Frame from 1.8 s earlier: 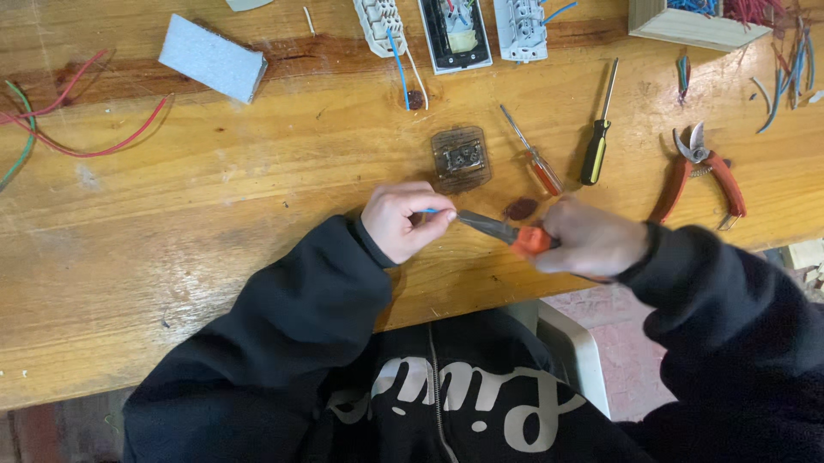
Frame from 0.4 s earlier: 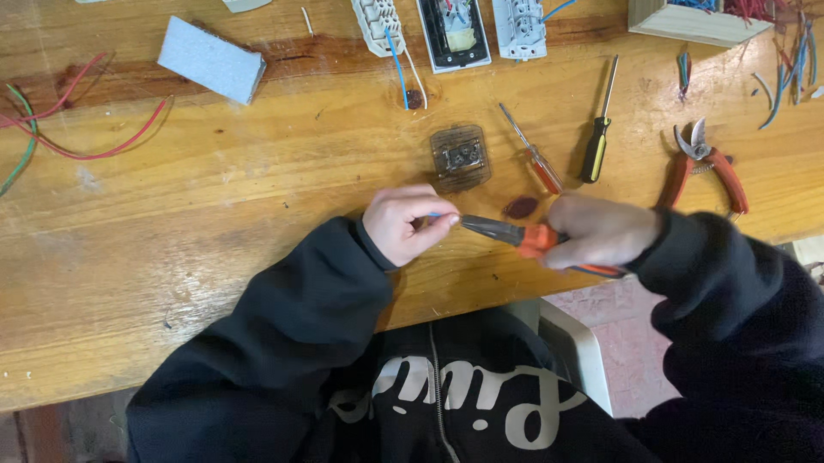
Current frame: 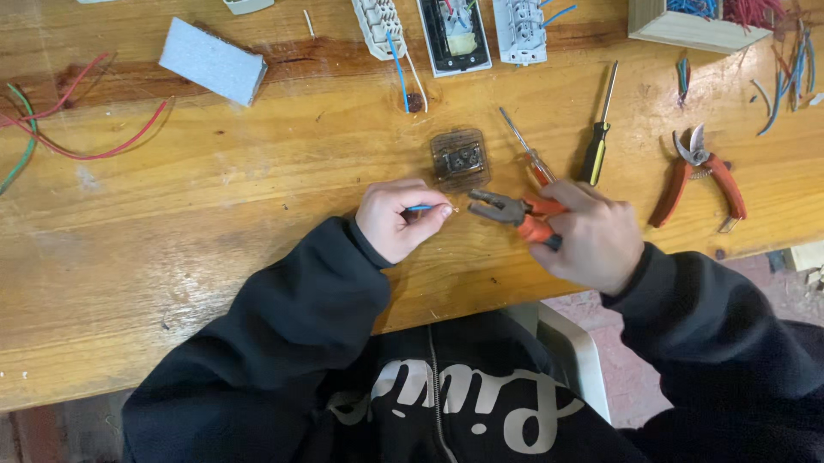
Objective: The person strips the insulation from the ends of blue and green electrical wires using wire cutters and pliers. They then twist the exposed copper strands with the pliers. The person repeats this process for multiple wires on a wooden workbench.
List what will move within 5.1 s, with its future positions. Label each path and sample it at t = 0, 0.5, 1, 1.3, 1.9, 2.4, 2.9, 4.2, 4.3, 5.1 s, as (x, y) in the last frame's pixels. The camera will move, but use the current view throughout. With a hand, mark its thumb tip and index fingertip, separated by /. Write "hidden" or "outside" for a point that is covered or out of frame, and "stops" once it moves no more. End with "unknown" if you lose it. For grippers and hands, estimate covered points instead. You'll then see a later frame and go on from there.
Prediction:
orange and grey combination pliers: (538, 219) (529, 216) (528, 217) (535, 240) (550, 233) (532, 232) (524, 223) (585, 244) (612, 225) (630, 158)
short blue wire with black connector: (417, 208) (416, 209) (417, 209) (421, 221) (422, 212) (424, 212) (419, 213) (432, 213) (447, 211) (450, 204)
left hand: (450, 206)/(449, 211) (449, 207)/(449, 210) (448, 206)/(449, 211) (452, 212)/(454, 218) (452, 213)/(453, 214) (452, 210)/(454, 211) (450, 209)/(449, 216) (457, 215)/(464, 212) (465, 221)/(474, 213) (457, 211)/(466, 204)
right hand: (536, 248)/(559, 243) (538, 225)/(556, 222) (540, 228)/(552, 222) (538, 246)/(556, 238) (561, 259)/(552, 268) (533, 262)/(555, 258) (527, 235)/(553, 232) (588, 270)/(596, 287) (608, 249)/(620, 254) (603, 175)/(619, 183)

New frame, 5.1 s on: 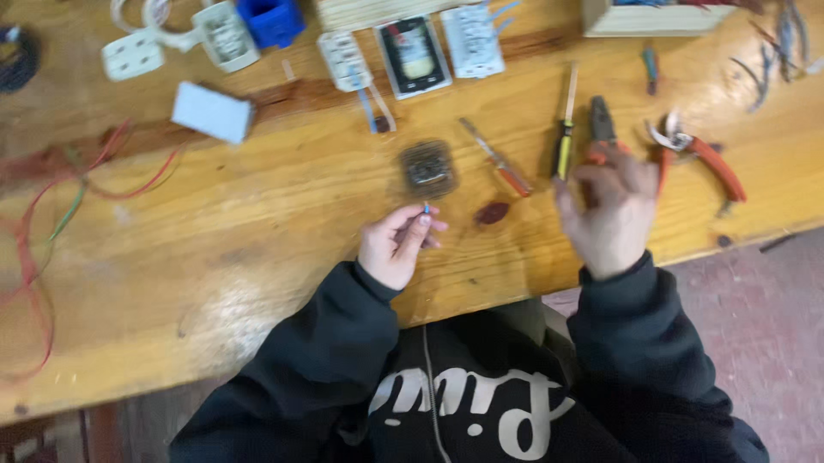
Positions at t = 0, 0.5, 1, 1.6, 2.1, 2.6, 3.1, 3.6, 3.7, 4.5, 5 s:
short blue wire with black connector: (425, 212) (313, 270) (176, 309) (131, 299) (94, 272) stops
green and yellow wire: (79, 199) (79, 199) (79, 199) (79, 199) (79, 199) (79, 199) (111, 191) (87, 219) (79, 233) (221, 228) (283, 213)
left hand: (424, 217)/(434, 210) (307, 278)/(316, 274) (171, 330)/(170, 330) (88, 329)/(90, 322) (89, 338)/(92, 338) (93, 307)/(96, 311) (122, 222)/(107, 200) (80, 221)/(82, 215) (81, 234)/(75, 225) (264, 245)/(253, 223) (348, 232)/(347, 227)
right hand: (562, 169)/(579, 176) (298, 265)/(291, 264) (158, 302)/(145, 297) (131, 285)/(135, 281) (111, 274)/(115, 269) (144, 302)/(145, 302) (131, 298)/(144, 296) (154, 230)/(156, 223) (159, 213)/(151, 201) (266, 232)/(263, 237) (355, 243)/(346, 240)

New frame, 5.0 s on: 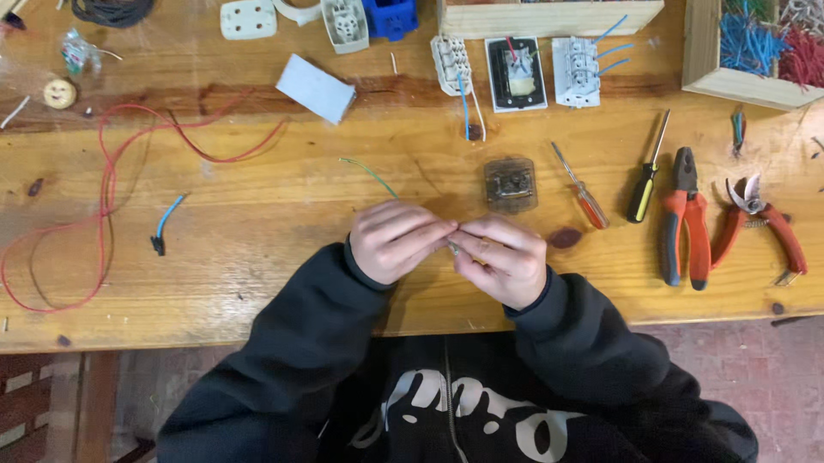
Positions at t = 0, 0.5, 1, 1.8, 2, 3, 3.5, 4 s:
green and yellow wire: (397, 199) (493, 227) (547, 239) (618, 220) (547, 196) (443, 208) stops
orange-handled cutting shears: (756, 224) (756, 224) (756, 224) (763, 235) (777, 268) (534, 265) (521, 264) (520, 260)
left hand: (452, 230)/(453, 225) (535, 242)/(535, 241) (602, 252)/(620, 241) (662, 240)/(660, 232) (602, 213)/(605, 201) (494, 226)/(510, 217) (484, 230)/(497, 232) (494, 232)/(494, 228)
right hand: (451, 241)/(445, 238) (548, 250)/(546, 247) (713, 244)/(714, 243) (726, 246)/(752, 246) (746, 282)/(793, 231) (525, 263)/(531, 254) (516, 259)/(518, 243) (513, 261)/(519, 247)

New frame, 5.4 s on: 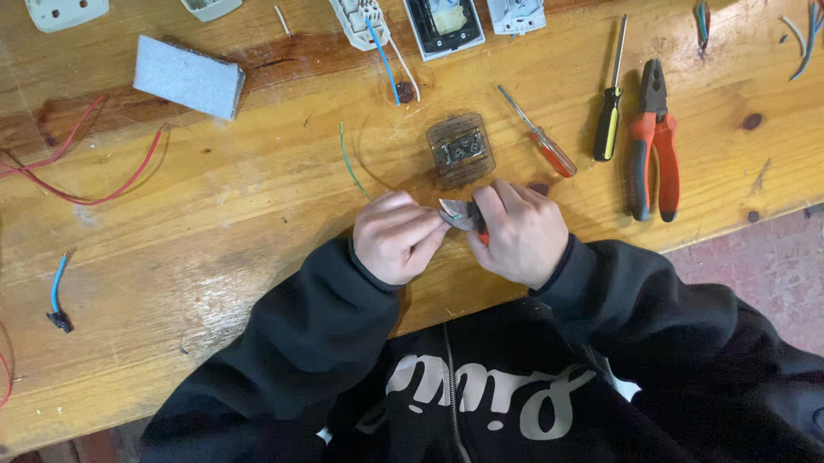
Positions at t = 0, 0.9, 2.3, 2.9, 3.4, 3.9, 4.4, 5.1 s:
green and yellow wire: (377, 206) (379, 211) (381, 213) (375, 213) (380, 212) (365, 215) (411, 224) (409, 230)
orange-handled cutting shears: (487, 225) (487, 223) (490, 219) (486, 216) (490, 214) stops
left hand: (445, 222)/(444, 229) (445, 221)/(450, 237) (447, 220)/(450, 233) (444, 217)/(442, 227) (444, 220)/(442, 229) (433, 214)/(444, 218) (447, 213)/(453, 213) (444, 215)/(456, 220)
right hand: (476, 220)/(482, 210) (475, 214)/(480, 203) (477, 210)/(479, 200) (481, 206)/(476, 191) (484, 204)/(480, 190) (481, 200)/(478, 185) stops

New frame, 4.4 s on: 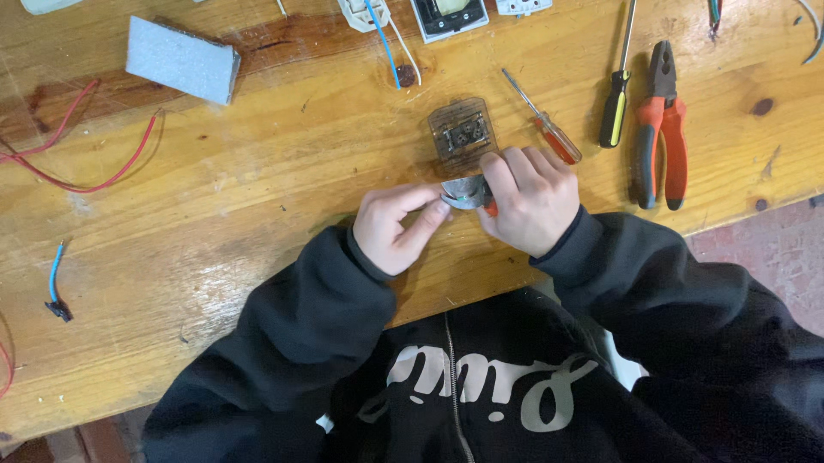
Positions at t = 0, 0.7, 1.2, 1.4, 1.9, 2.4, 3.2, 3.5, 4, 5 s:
green and yellow wire: (412, 212) (410, 218) (410, 217) (408, 218) (410, 214) (373, 215) (377, 215) stops
left hand: (450, 200)/(456, 201) (446, 203)/(458, 208) (445, 203)/(456, 206) (445, 201)/(454, 204) (442, 202)/(451, 203) (446, 201)/(455, 204) (451, 211)/(461, 218) (459, 217)/(462, 231) (455, 212)/(460, 216) (449, 214)/(462, 227)

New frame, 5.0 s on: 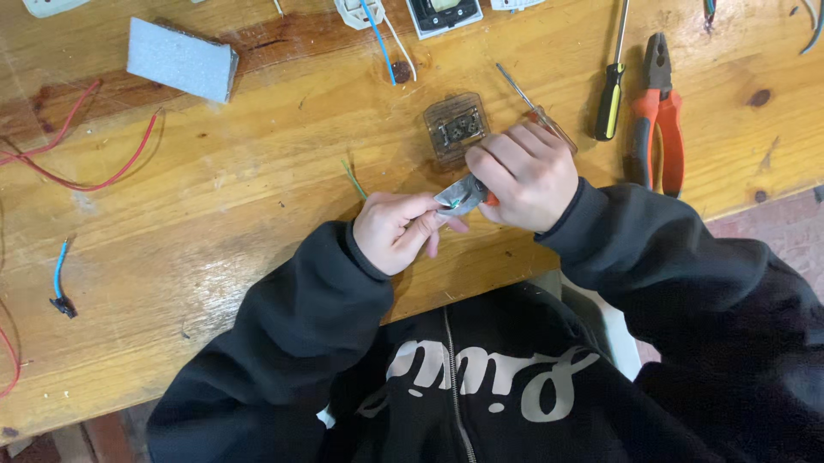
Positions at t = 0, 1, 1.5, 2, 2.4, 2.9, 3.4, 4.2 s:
green and yellow wire: (377, 208) (354, 210) (352, 214) (353, 212) (367, 209) stops
orange-handled cutting shears: (491, 185) (484, 182) (481, 183) (480, 182) (489, 190) (490, 200) stops
left hand: (444, 207)/(457, 220) (444, 202)/(447, 197) (437, 198)/(437, 196) (438, 193)/(441, 195) (440, 200)/(450, 198) (444, 206)/(454, 197) (441, 203)/(451, 197) (440, 199)/(445, 208)
right hand: (482, 173)/(473, 157) (478, 171)/(468, 161) (472, 175)/(465, 159) (461, 178)/(465, 157) (474, 178)/(470, 168) (474, 196)/(472, 185) (477, 208)/(483, 205) (475, 196)/(479, 192)

